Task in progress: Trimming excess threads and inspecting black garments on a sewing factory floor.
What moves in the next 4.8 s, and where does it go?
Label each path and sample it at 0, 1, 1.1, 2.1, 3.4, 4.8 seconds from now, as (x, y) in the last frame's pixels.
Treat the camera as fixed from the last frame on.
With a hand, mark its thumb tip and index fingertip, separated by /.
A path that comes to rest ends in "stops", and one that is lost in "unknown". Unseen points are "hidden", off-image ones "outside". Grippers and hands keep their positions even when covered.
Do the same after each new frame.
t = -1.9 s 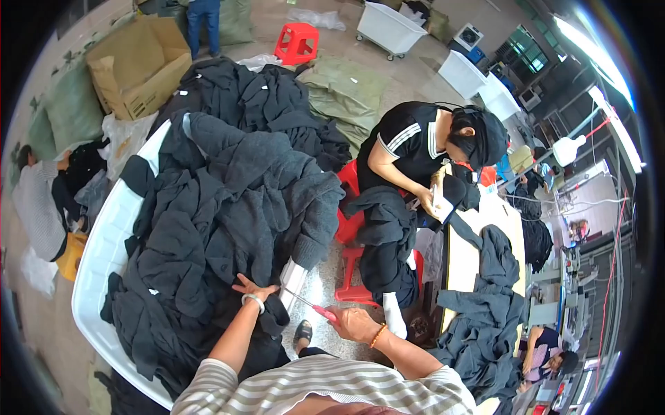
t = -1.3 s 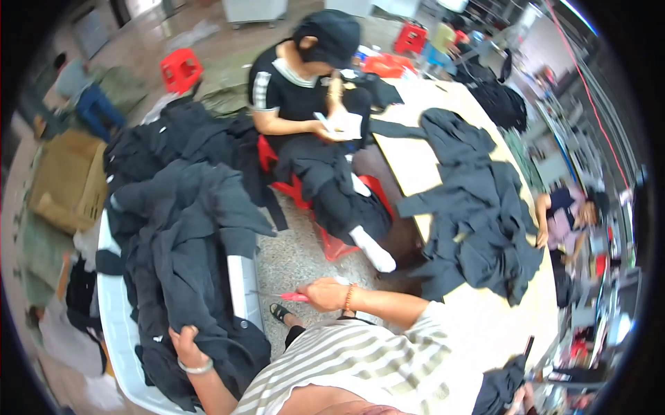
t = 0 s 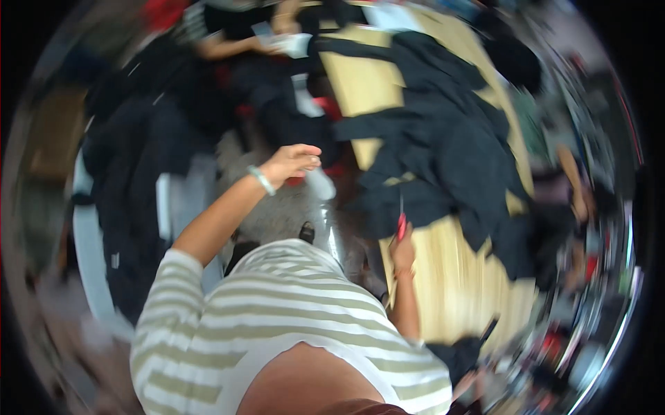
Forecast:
red-handled tool with long metal tip: (402, 223) (196, 217) (196, 219) (178, 231) (156, 262) (142, 80)
black buttoned cardigan: hidden (162, 258) (159, 259) (144, 277) (154, 291) (108, 272)
left hand: (316, 160)/(319, 154) (157, 258)/(140, 257) (150, 257)/(132, 258) (140, 276)/(121, 278) (207, 278)/(206, 277) (96, 331)/(90, 326)
right hand: (395, 236)/(411, 223) (201, 230)/(198, 219) (200, 231)/(198, 220) (182, 241)/(180, 228) (165, 277)/(159, 258) (148, 103)/(150, 92)

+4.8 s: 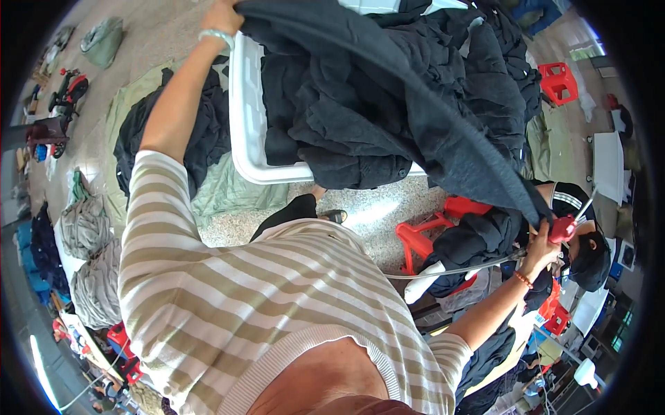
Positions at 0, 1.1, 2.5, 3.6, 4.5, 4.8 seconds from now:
red-handled tool with long metal tip: (564, 227) (454, 245) (409, 238) (360, 193) (340, 100) (342, 119)
black buttoned cardigan: (384, 88) (370, 133) (347, 155) (339, 159) (339, 153) (332, 154)
left hand: (240, 8)/outside (332, 100)/(302, 86) (297, 161)/(297, 145) (317, 115)/(308, 109) (319, 78)/(315, 70) (318, 91)/(319, 78)
right hand: (546, 222)/(551, 218) (438, 256)/(444, 250) (404, 246)/(411, 239) (357, 205)/(365, 200) (335, 112)/(348, 113) (337, 130)/(350, 131)

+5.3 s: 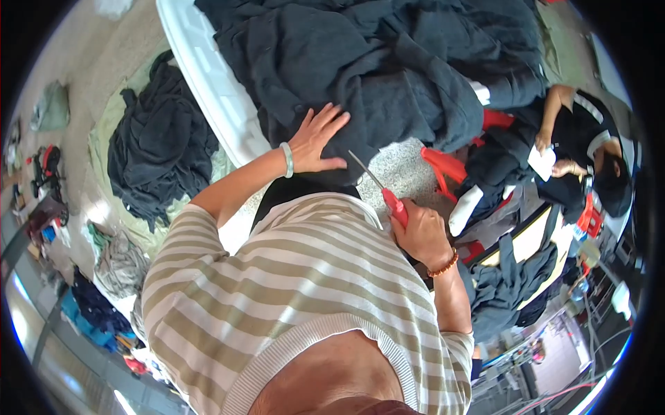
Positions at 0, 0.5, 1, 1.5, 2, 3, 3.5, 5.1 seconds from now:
red-handled tool with long metal tip: (392, 201) (402, 230) (394, 274) (388, 303) (383, 322) (430, 174) (429, 176) (362, 129)
black buttoned cardigan: (343, 109) (398, 103) (417, 261) (441, 382) (405, 348) hidden hidden hidden
black buttoned cardigan: hidden hidden hidden hidden hidden (332, 66) (334, 50) (303, 71)
left hand: (336, 155)/(348, 116) (386, 177)/(404, 162) (426, 349)/(432, 345) outside/(463, 414) (437, 276)/(439, 268) (295, 50)/(295, 35) (312, 1)/outside (379, 191)/(370, 177)
right hand: (393, 218)/(401, 207) (398, 244)/(405, 238) (428, 250)/(440, 238) (416, 375)/(423, 381) (375, 326)/(377, 327) (425, 186)/(435, 172) (422, 185)/(431, 169) (359, 154)/(365, 142)

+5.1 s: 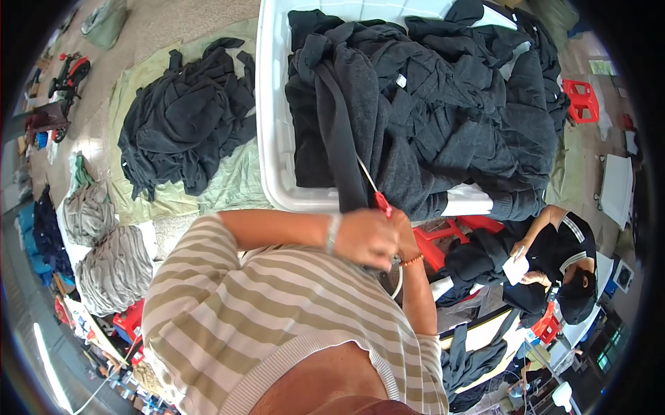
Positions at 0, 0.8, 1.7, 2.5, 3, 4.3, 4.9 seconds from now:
red-handled tool with long metal tip: (381, 201) hidden (427, 261) (426, 274) (418, 286) (442, 259) (441, 230)
black buttoned cardigan: (359, 135) (513, 231) (365, 177) (400, 170) (401, 180) (410, 173) (393, 171)
left hand: (385, 261)/(382, 247) (476, 330)/(485, 313) (287, 22)/(293, 26) (437, 198)/(448, 188) (415, 219)/(436, 206) (439, 204)/(440, 184) (413, 161)/(420, 158)
right hand: (371, 222)/(379, 213) (430, 271)/(442, 262) (420, 266)/(428, 265) (420, 276)/(423, 278) (413, 289)/(417, 290) (435, 266)/(441, 269) (439, 239)/(442, 241)

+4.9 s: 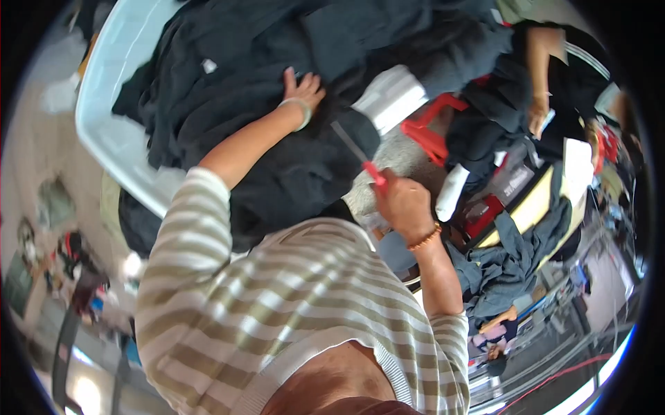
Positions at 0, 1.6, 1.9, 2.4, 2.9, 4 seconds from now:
red-handled tool with long metal tip: (373, 172) (387, 264) (413, 296) (401, 341) (408, 294) (413, 306)
black buttoned cardigan: (286, 145) (435, 206) (480, 341) (441, 414) (437, 408) (437, 408)
left hand: (312, 101)/(320, 88) (442, 282)/(465, 267) (475, 371)/(484, 360) (449, 362)/(460, 348) (391, 218)/(387, 210) (386, 244)/(385, 238)
right hand: (375, 187)/(383, 183) (382, 272)/(386, 269) (408, 300)/(413, 295) (402, 337)/(401, 338) (401, 296)/(402, 295) (408, 303)/(414, 305)

